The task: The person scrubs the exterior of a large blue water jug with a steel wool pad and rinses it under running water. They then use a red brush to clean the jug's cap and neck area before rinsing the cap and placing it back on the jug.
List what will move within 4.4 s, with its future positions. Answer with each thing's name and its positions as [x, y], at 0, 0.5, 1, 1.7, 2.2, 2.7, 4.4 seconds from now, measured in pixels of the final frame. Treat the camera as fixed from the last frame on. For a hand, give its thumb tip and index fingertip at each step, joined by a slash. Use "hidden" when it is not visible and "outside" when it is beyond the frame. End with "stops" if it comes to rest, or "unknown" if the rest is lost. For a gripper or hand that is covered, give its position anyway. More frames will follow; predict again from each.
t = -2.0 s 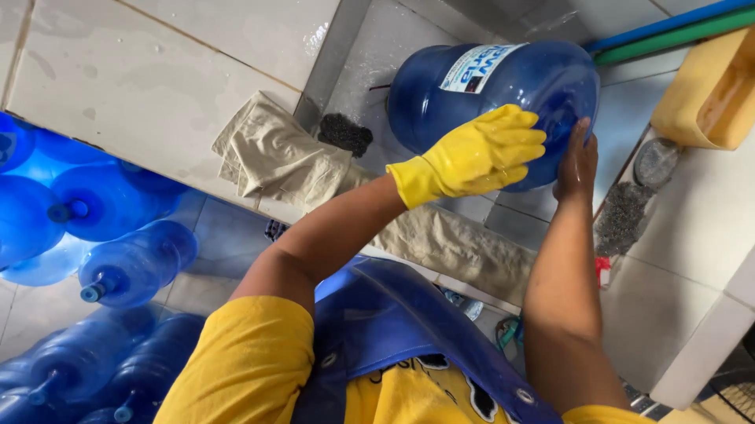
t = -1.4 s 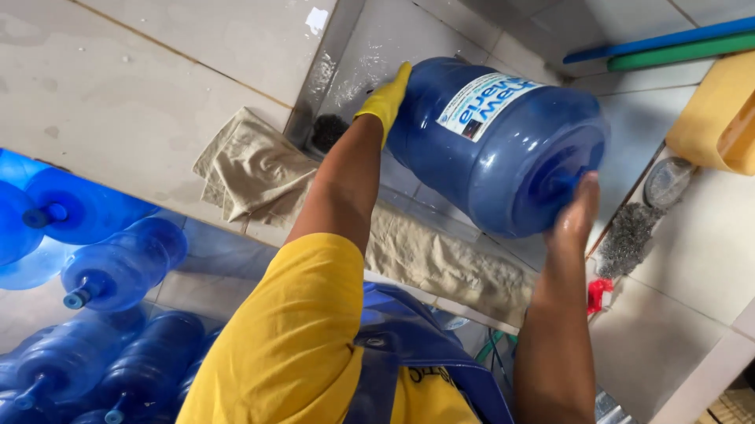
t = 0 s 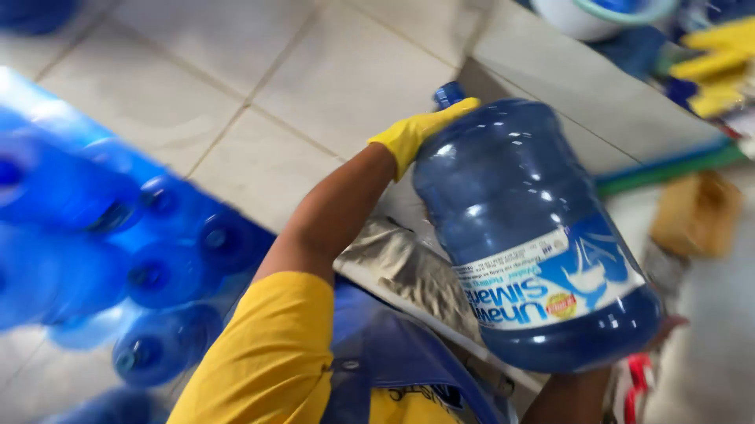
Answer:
large blue water jug with label: [533, 236] [351, 132] [155, 20] outside [118, 29] hidden hidden
large blue water jug with label: [53, 277] [53, 277] [53, 277] [53, 277] [53, 277] [53, 277] [504, 182]
right hand: [654, 307]/[640, 263] [407, 187]/[440, 132] [211, 116]/[260, 68] [134, 7]/outside [176, 169]/[184, 131] [192, 209]/[188, 169] [694, 75]/[689, 60]

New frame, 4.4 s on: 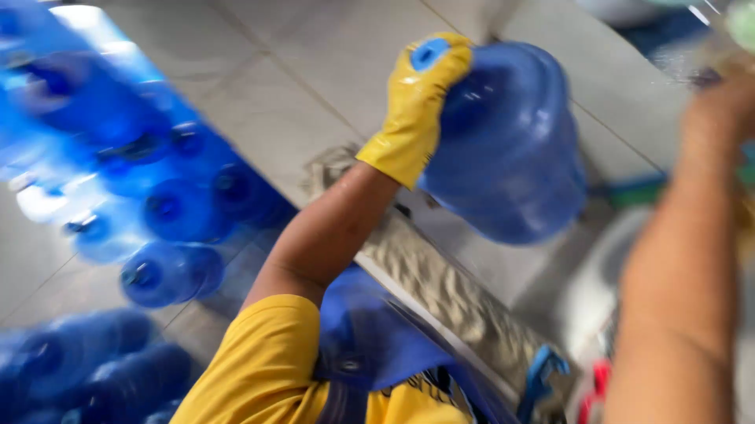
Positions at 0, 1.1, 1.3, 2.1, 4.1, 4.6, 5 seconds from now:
large blue water jug with label: [501, 141] [535, 182] [524, 210] [502, 177] [523, 206] [512, 208] [511, 209]
dark steel wool pad: hidden [451, 162] [451, 162] [411, 155] [603, 140] [557, 155] [549, 157]
left hand: [464, 52]/[448, 37] [533, 172]/[539, 149] [548, 215]/[561, 193] [411, 174]/[396, 177] [524, 214]/[535, 194] [541, 217]/[554, 201] [510, 204]/[523, 187]

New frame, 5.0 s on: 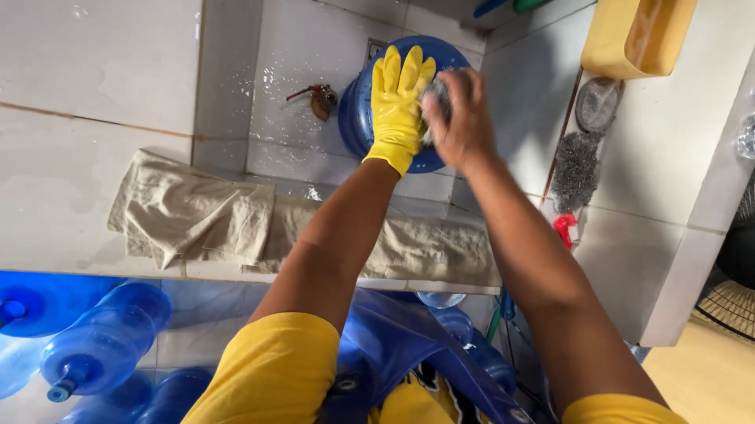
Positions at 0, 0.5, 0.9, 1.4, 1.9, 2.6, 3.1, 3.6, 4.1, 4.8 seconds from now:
large blue water jug with label: [405, 104] [409, 95] [410, 97] [408, 110] [408, 115] [414, 107] [413, 111] [412, 103] [420, 102] [389, 82]
dark steel wool pad: [434, 104] [457, 84] [449, 75] [481, 116] [449, 110] [477, 76] [484, 92] [459, 78] [506, 139] [410, 108]
left hand: [400, 90]/[404, 54] [437, 113]/[434, 59] [436, 102]/[429, 50] [436, 130]/[444, 61] [425, 106]/[421, 62] [426, 110]/[412, 62] [388, 73]/[410, 54] [424, 106]/[431, 67] [461, 114]/[464, 102] [403, 72]/[404, 60]
right hand: [435, 94]/[444, 73] [447, 60]/[453, 62] [430, 70]/[443, 60] [475, 85]/[491, 58] [415, 79]/[427, 81] [424, 78]/[429, 82] [423, 95]/[443, 74] [431, 86]/[440, 84] [450, 115]/[469, 95] [371, 129]/[371, 103]

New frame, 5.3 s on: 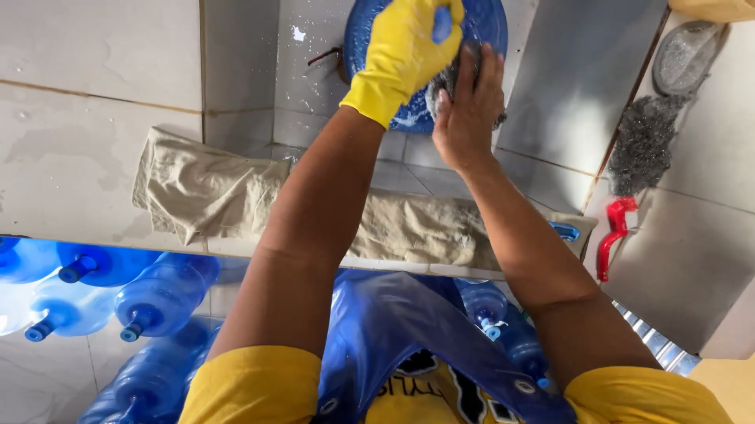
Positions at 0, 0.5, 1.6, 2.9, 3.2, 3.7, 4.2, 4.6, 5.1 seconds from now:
large blue water jug with label: [425, 57] [451, 62] [453, 59] [456, 52] [459, 48] [450, 48] [430, 39] [419, 28] [406, 22]
dark steel wool pad: [458, 82] hidden [482, 114] [497, 72] [490, 84] [477, 104] [464, 126] outside outside
left hand: [455, 19]/outside [508, 33]/[500, 0] [503, 42]/[494, 21] [506, 31]/[496, 2] [504, 38]/[502, 14] [492, 22]/[491, 18] [514, 59]/outside [443, 103]/outside [457, 83]/outside

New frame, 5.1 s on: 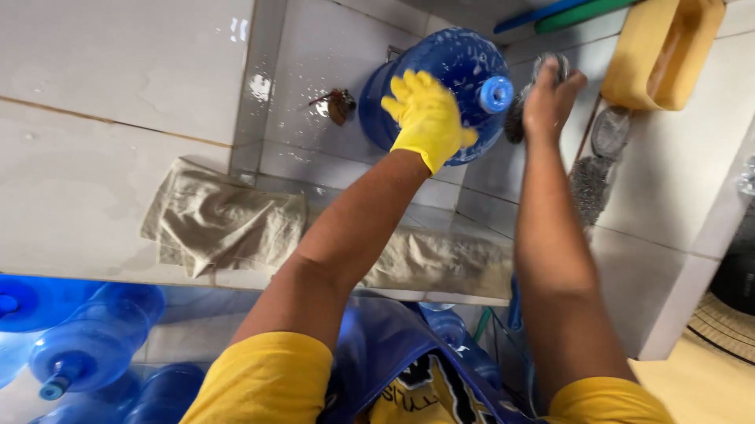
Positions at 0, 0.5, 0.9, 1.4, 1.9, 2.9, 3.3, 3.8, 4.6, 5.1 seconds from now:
large blue water jug with label: [436, 97] [432, 100] [433, 101] [421, 106] [461, 106] [478, 128] [452, 134] [419, 137] [412, 144] [405, 141]
dark steel wool pad: [537, 88] [443, 45] [434, 60] [296, 159] [296, 159] hidden hidden hidden hidden hidden
gray steel wool pad: [589, 188] [589, 188] [589, 188] [589, 188] [591, 185] [647, 110] [455, 115] [453, 118] [438, 161] [444, 122]
left hand: [474, 148]/[434, 75] [524, 111]/[530, 73] [522, 98]/[528, 76] [464, 92]/[475, 92] [466, 73]/[446, 51] [435, 88]/[407, 98] [397, 86]/[385, 86] [356, 83]/[348, 66] [347, 91]/[338, 70] [333, 83]/[320, 73]
right hand: [537, 70]/[558, 79] [406, 63]/[417, 41] [406, 66]/[415, 43] [323, 180]/[317, 157] [580, 209]/[612, 192] [617, 125]/[623, 107] [458, 134]/[452, 110] [438, 136]/[444, 110] [445, 136]/[443, 130] [429, 123]/[439, 104]

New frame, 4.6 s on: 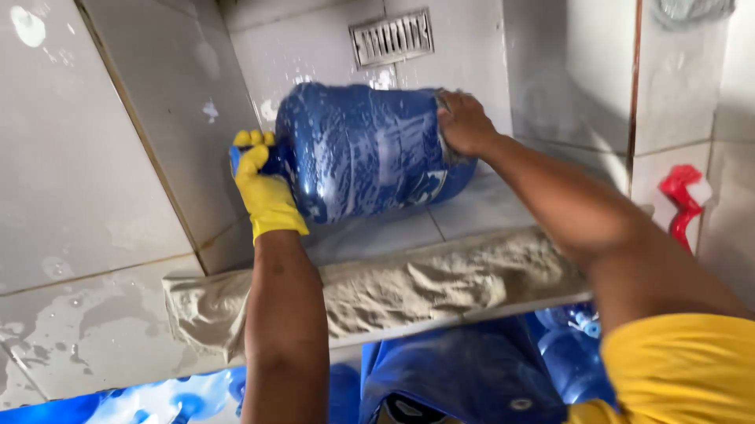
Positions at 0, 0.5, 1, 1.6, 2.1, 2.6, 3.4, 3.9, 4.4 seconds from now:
large blue water jug with label: [372, 151] [376, 141] [377, 147] [378, 155] [371, 144] [385, 140] [384, 142] [386, 144] [372, 144]
gray steel wool pad: [448, 127] [408, 103] [399, 94] [429, 108] [447, 106] [417, 132] [401, 153] [442, 86] [461, 107]
left hand: [264, 142]/[246, 125] [259, 133]/[245, 129] [265, 137]/[256, 133] [265, 149]/[250, 144] [265, 151]/[251, 148] [279, 144]/[265, 129] [271, 139]/[259, 135] [274, 147]/[257, 138] [272, 154]/[258, 159]
right hand: [433, 101]/[434, 90] [370, 124]/[372, 95] [375, 110]/[371, 86] [403, 110]/[402, 94] [435, 97]/[442, 83] [408, 127]/[403, 97] [378, 169]/[377, 128] [428, 107]/[417, 95] [456, 108]/[463, 92]

